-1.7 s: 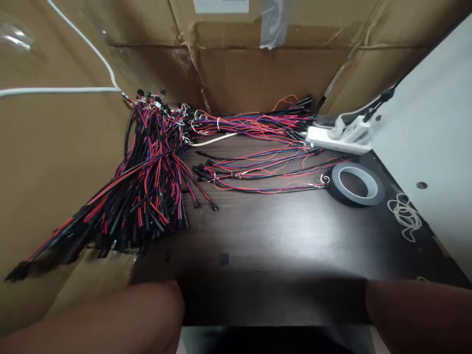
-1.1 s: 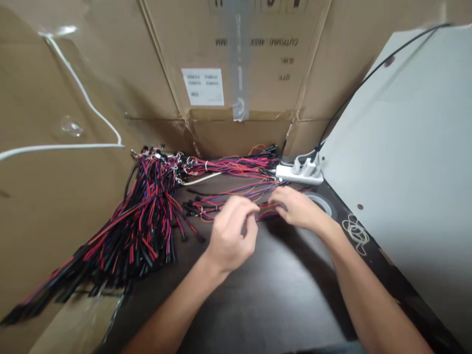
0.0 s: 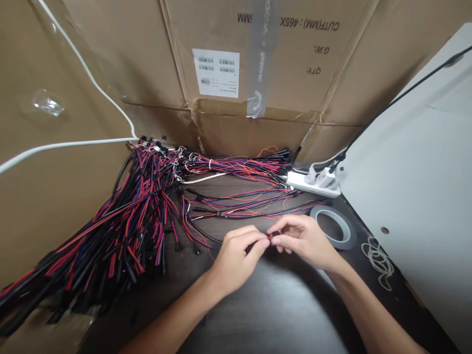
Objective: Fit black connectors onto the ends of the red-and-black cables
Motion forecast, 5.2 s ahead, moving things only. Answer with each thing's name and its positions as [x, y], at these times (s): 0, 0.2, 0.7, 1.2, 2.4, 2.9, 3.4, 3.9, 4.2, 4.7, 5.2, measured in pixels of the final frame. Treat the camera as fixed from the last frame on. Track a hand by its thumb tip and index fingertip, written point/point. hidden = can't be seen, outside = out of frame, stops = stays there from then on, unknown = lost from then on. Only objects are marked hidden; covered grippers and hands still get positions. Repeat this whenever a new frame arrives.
left hand: [267, 240]/[271, 248] [264, 240]/[267, 248] [254, 235]/[260, 240] [250, 238]/[256, 239] [262, 235]/[262, 235] [260, 229]/[260, 234] [256, 226]/[257, 233] [256, 228]/[257, 233] [253, 229]/[254, 233] [248, 233]/[253, 228] [249, 232]/[254, 236]
right hand: [270, 240]/[270, 237] [267, 233]/[265, 234] [263, 235]/[260, 233] [265, 226]/[264, 226] [266, 225]/[267, 224] [261, 226]/[263, 230] [259, 231]/[261, 230] [261, 227]/[262, 225] [259, 227]/[261, 224] [263, 229]/[261, 230] [263, 233]/[261, 228]

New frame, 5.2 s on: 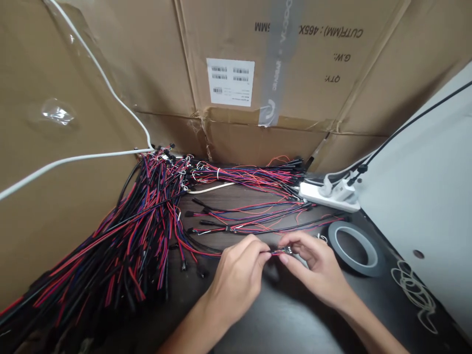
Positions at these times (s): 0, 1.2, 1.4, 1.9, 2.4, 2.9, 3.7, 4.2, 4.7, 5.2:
red-and-black cable harness: [220, 254] [285, 246] [285, 243] [299, 289] [290, 283] [256, 274] [265, 286] [264, 312] [245, 332] [242, 326]
left hand: [264, 253]/[270, 258] [271, 255]/[282, 252] [271, 257]/[278, 255] [307, 318]/[283, 300] [287, 300]/[274, 291] [252, 241]/[246, 244] [271, 252]/[261, 252] [284, 258]/[280, 258] [278, 263]/[273, 258] [280, 260]/[274, 261]
right hand: [281, 255]/[279, 248] [321, 220]/[317, 223] [361, 208]/[353, 215] [303, 232]/[299, 237] [278, 255]/[276, 265] [248, 287]/[246, 280] [268, 249]/[263, 245] [288, 236]/[285, 245] [279, 245]/[280, 249] [277, 255]/[273, 250]

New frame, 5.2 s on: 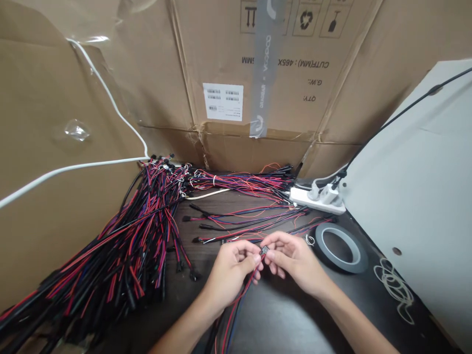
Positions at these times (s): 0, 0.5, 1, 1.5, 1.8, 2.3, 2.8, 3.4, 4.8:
red-and-black cable harness: [232, 315] [244, 305] [263, 258] [266, 236] [250, 237] [243, 252] [231, 253] [227, 257] [307, 258]
left hand: [266, 256]/[262, 258] [269, 268]/[263, 263] [264, 253]/[272, 272] [239, 242]/[240, 248] [218, 241]/[223, 237] [315, 240]/[315, 251] [292, 253]/[303, 253] [305, 244]/[304, 246] [331, 246]/[326, 263]
right hand: [264, 252]/[261, 249] [281, 234]/[278, 228] [337, 216]/[338, 213] [344, 212]/[350, 208] [315, 229]/[316, 225] [325, 243]/[326, 236] [327, 243]/[328, 238] [340, 244]/[328, 232] [370, 228]/[346, 225]

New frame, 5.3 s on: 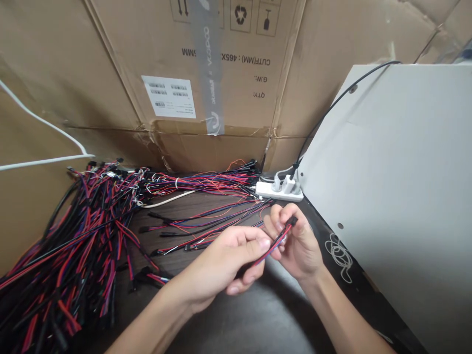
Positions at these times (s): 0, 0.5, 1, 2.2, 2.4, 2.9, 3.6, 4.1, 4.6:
red-and-black cable harness: [251, 263] [207, 266] [174, 248] hidden hidden hidden hidden hidden hidden
red-and-black cable harness: hidden hidden [215, 250] [227, 249] [222, 249] [223, 259] stops
left hand: [274, 241]/[277, 261] [226, 206]/[223, 209] [118, 163]/[114, 168] [210, 250]/[224, 245] [217, 255]/[230, 255] [229, 263]/[226, 280] [226, 263]/[224, 270] [223, 262]/[219, 267] [223, 265]/[219, 270]
right hand: [300, 220]/[286, 224] [208, 340]/[201, 317] [216, 287]/[213, 283] [230, 246]/[231, 252] [232, 254]/[225, 242] [228, 266]/[224, 262] [228, 261]/[225, 255] [235, 253]/[233, 245] [232, 262]/[228, 257]

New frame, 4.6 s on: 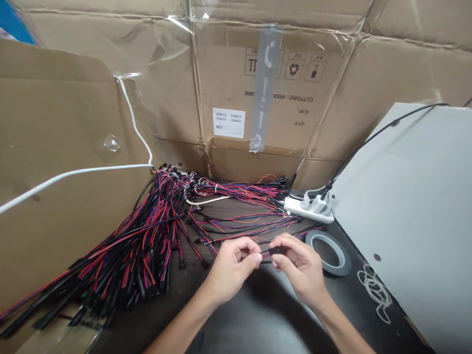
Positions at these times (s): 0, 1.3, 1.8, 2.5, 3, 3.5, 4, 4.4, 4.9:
red-and-black cable harness: [264, 254] [268, 259] [266, 257] [267, 262] [267, 258] [266, 264] [262, 263] [263, 263] [260, 266]
left hand: [265, 256]/[259, 261] [270, 257]/[265, 264] [266, 256]/[267, 265] [266, 265]/[259, 268] [263, 260]/[255, 264] [259, 264]/[254, 268] [256, 262]/[255, 269] [260, 263]/[263, 270] [260, 269]/[262, 272]
right hand: [272, 255]/[269, 250] [273, 255]/[274, 253] [271, 256]/[270, 253] [277, 255]/[283, 255] [282, 248]/[291, 250] [281, 259]/[289, 260] [270, 259]/[274, 270] [269, 261]/[271, 271] [264, 261]/[268, 274]

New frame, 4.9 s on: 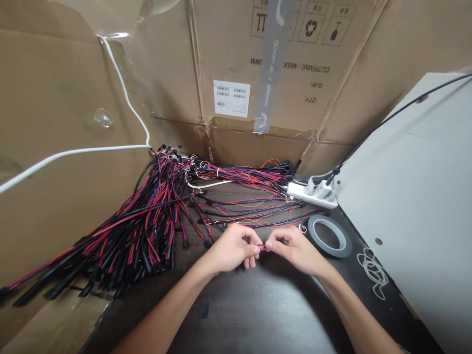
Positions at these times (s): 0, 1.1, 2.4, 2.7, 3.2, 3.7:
left hand: [262, 250]/[263, 253] [248, 238]/[245, 241] [266, 245]/[265, 251] [265, 249]/[263, 253] [262, 251]/[262, 250] [257, 249]/[258, 249]
right hand: [265, 243]/[269, 254] [281, 238]/[288, 250] [271, 241]/[276, 253] [268, 243]/[271, 255] [273, 241]/[275, 244] [279, 234]/[279, 238]

